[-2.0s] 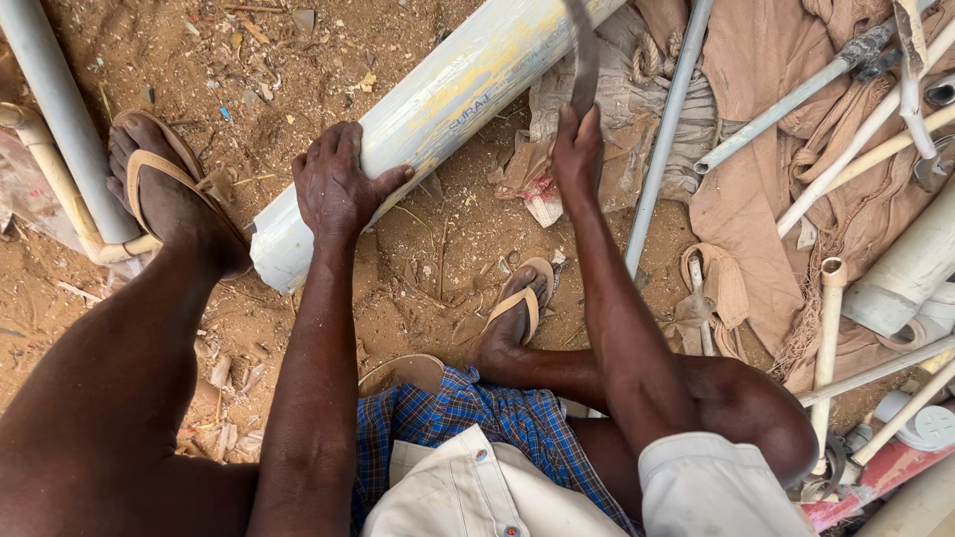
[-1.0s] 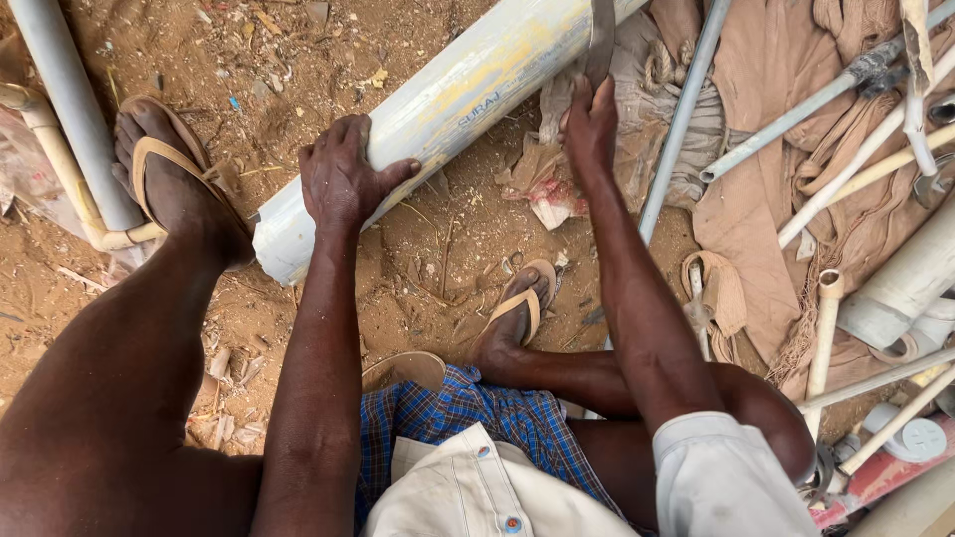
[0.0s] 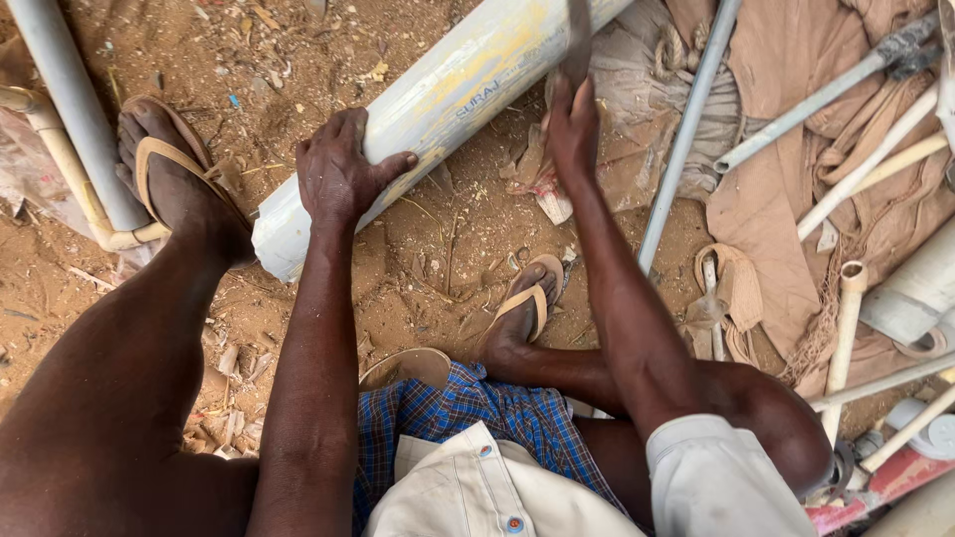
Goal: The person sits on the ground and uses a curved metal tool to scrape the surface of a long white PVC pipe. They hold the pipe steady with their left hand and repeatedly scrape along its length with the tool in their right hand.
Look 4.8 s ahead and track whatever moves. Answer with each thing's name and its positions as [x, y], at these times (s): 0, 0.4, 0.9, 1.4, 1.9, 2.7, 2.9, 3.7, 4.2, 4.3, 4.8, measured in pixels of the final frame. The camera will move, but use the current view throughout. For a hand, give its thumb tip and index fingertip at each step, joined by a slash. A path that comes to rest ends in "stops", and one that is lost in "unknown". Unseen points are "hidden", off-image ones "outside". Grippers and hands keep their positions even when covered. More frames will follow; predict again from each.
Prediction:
large white PVC pipe with yellow patches: [452, 90] [455, 99] [460, 96] [462, 91] [465, 91] [460, 90] [455, 87] [469, 91] stops
curved metal sickle: [579, 42] [544, 88] [550, 95] [573, 76] [607, 62] [545, 119] [577, 81] [544, 93] [562, 68] [516, 103] [530, 95]
left hand: [421, 166]/[361, 115] [419, 168]/[362, 116] [415, 162]/[362, 112] [416, 162]/[365, 108] [418, 161]/[363, 105] [420, 164]/[362, 111] [423, 161]/[360, 107] [423, 170]/[371, 122] stops
right hand: [561, 82]/[579, 76] [521, 124]/[529, 119] [532, 127]/[549, 121] [556, 115]/[577, 106] [585, 108]/[594, 105] [517, 169]/[522, 169] [560, 127]/[566, 127] [521, 143]/[532, 142] [544, 116]/[565, 116] [499, 145]/[506, 143] [513, 142]/[545, 130]

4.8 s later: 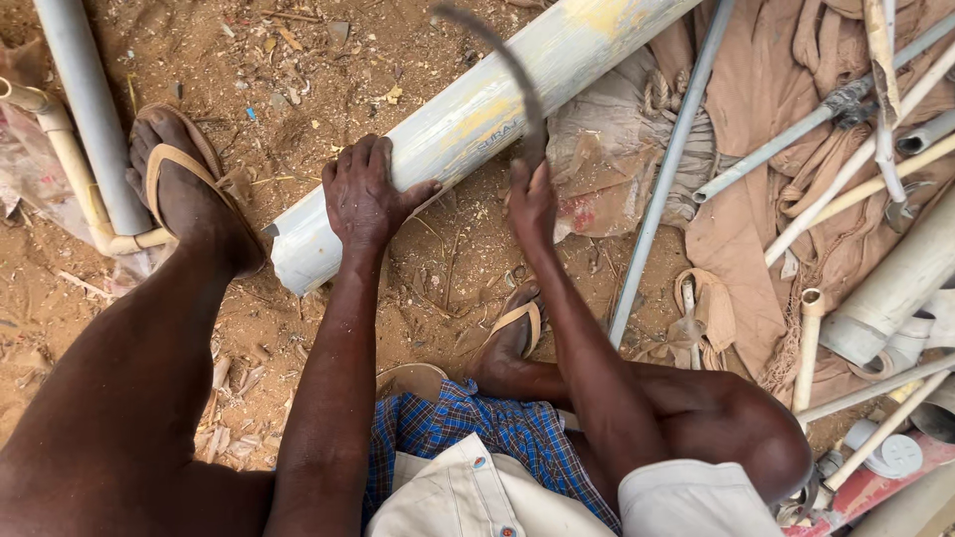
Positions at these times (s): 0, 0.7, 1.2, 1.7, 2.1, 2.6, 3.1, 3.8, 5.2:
large white PVC pipe with yellow patches: [480, 116] [471, 101] [465, 83] [458, 87] stops
curved metal sickle: [534, 116] [513, 111] [529, 98] [563, 78] [596, 52] [598, 59] [579, 82] [613, 62] [567, 114]
left hand: [436, 194]/[385, 148] [411, 165]/[360, 116] [393, 150]/[354, 125] [399, 149]/[345, 114] [399, 150]/[345, 122] [404, 155]/[348, 123] [405, 153]/[349, 123] [408, 153]/[352, 124] [401, 135]/[357, 115]
right hand: [519, 161]/[548, 150] [501, 159]/[518, 140] [520, 146]/[520, 141] [542, 122]/[553, 119] [573, 97]/[574, 103] [572, 112]/[578, 113] [565, 123]/[576, 123] [585, 106]/[584, 116] [536, 154]/[535, 156]

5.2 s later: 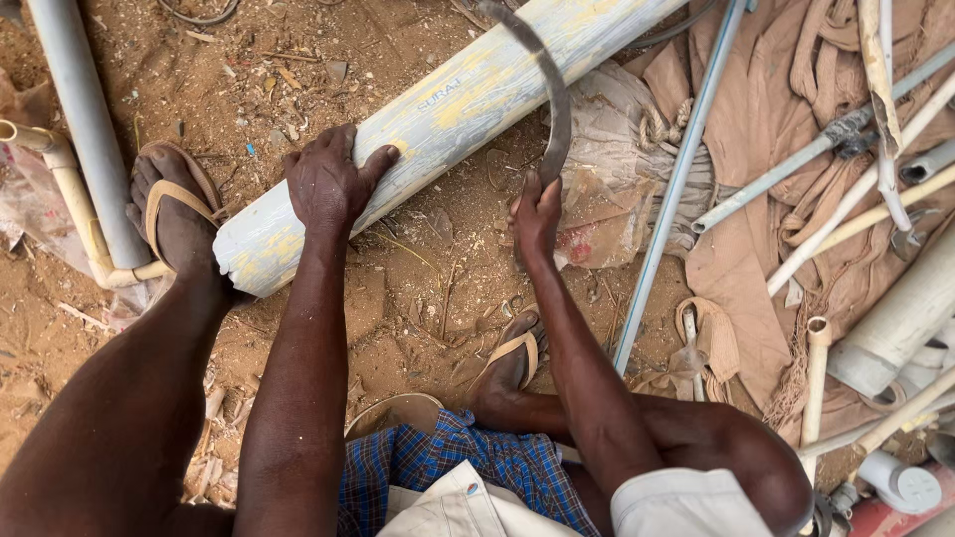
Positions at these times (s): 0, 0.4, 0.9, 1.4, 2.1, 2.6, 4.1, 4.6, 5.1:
large white PVC pipe with yellow patches: [455, 104] [452, 96] [453, 94] [448, 86] [456, 106] [459, 100] [461, 106] [454, 103] [450, 106]
curved metal sickle: [561, 127] [598, 69] [608, 48] [612, 45] [540, 66] [532, 61] [525, 65] [617, 25] [596, 40]
left hand: [397, 151]/[354, 132] [394, 146]/[348, 122] [394, 146]/[343, 119] [396, 143]/[345, 117] [399, 149]/[352, 122] [407, 155]/[352, 126] [413, 172]/[358, 146] [411, 169]/[359, 149] [398, 144]/[362, 140]
right hand: [531, 166]/[531, 168] [570, 111]/[569, 115] [584, 91]/[584, 92] [592, 94]/[609, 87] [544, 92]/[574, 80] [544, 97]/[559, 85] [546, 96]/[566, 76] [589, 71]/[618, 68] [578, 81]/[612, 71]

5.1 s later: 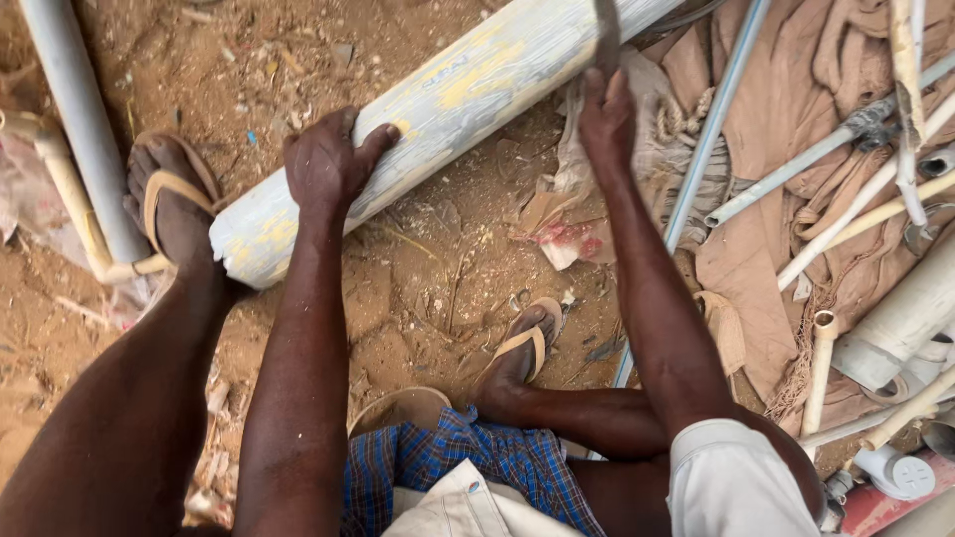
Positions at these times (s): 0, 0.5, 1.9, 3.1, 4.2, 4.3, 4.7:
curved metal sickle: [607, 33] [545, 61] [527, 63] [611, 24] [553, 52] [544, 51] [537, 62]
left hand: [400, 133]/[362, 127] [397, 124]/[355, 109] [371, 140]/[329, 124] [338, 114]/[317, 120] [341, 110]/[319, 119] [339, 106]/[319, 115] [339, 115]/[317, 122]
right hand: [587, 75]/[621, 66] [545, 107]/[571, 94] [531, 104]/[551, 91] [596, 59]/[629, 50] [545, 92]/[566, 78] [550, 91]/[572, 77] [533, 91]/[553, 78]

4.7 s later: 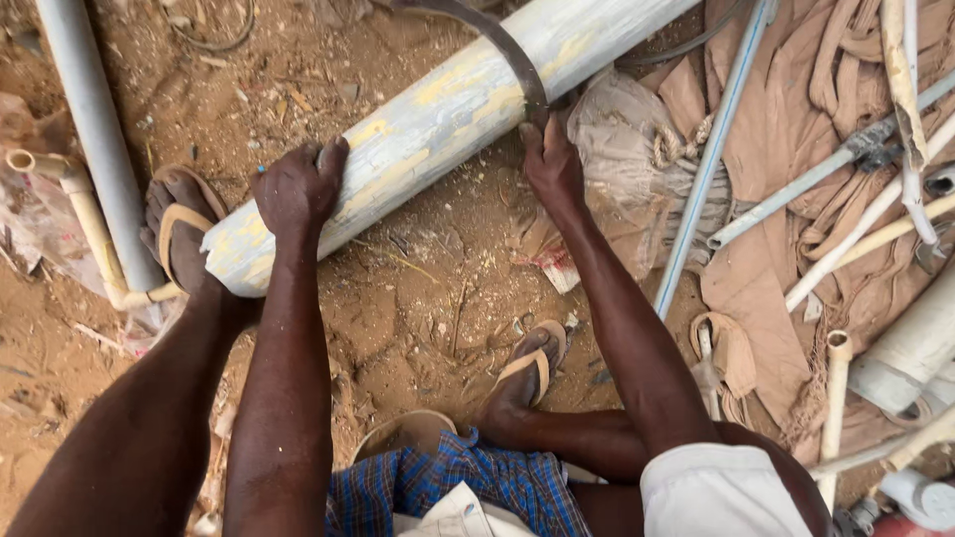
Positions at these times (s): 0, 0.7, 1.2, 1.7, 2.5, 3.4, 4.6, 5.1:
large white PVC pipe with yellow patches: [451, 113] [448, 114] [444, 121] [442, 121] [432, 118] stops
curved metal sickle: [530, 82] [617, 47] [594, 50] [617, 46] [530, 64] [554, 51] [607, 40] [579, 52]
right hand: [526, 110]/[547, 97] [604, 82]/[626, 84] [583, 79]/[615, 72] [595, 77]/[616, 80] [539, 96]/[555, 99] [550, 89]/[577, 71] [593, 78]/[621, 80] [574, 91]/[599, 84]

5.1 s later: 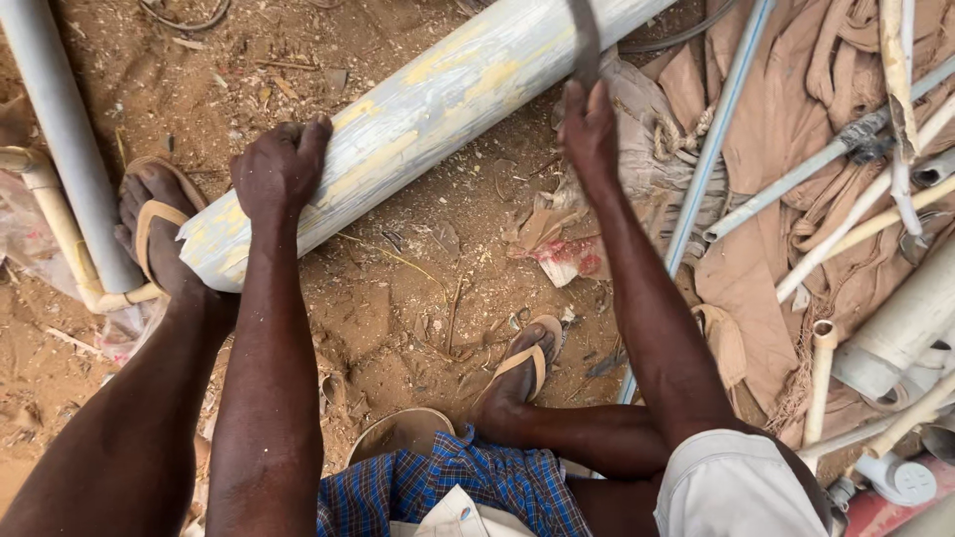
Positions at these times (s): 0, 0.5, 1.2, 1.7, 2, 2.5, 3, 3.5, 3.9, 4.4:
large white PVC pipe with yellow patches: [436, 98] [424, 90] [425, 96] [414, 104] [423, 90] [410, 81] [412, 62] [427, 32] stops
curved metal sickle: [588, 42] [592, 42] [587, 63] [534, 88] [576, 82] [528, 110] [531, 154] [529, 179] stops
left hand: [326, 117]/[321, 150] [323, 113]/[312, 157] [319, 110]/[309, 149] [313, 106]/[304, 141] [320, 103]/[304, 145] [316, 142]/[295, 141] [350, 182]/[303, 156] [407, 223]/[375, 198] [422, 272]/[391, 244] [434, 299]/[407, 274]
right hand: [582, 81]/[606, 76] [588, 100]/[594, 100] [561, 99]/[586, 92] [534, 128]/[550, 124] [540, 134]/[547, 130] [513, 168]/[509, 178] [511, 204]/[504, 205] [498, 231]/[494, 224] [492, 226]/[484, 227] [488, 224]/[481, 227]

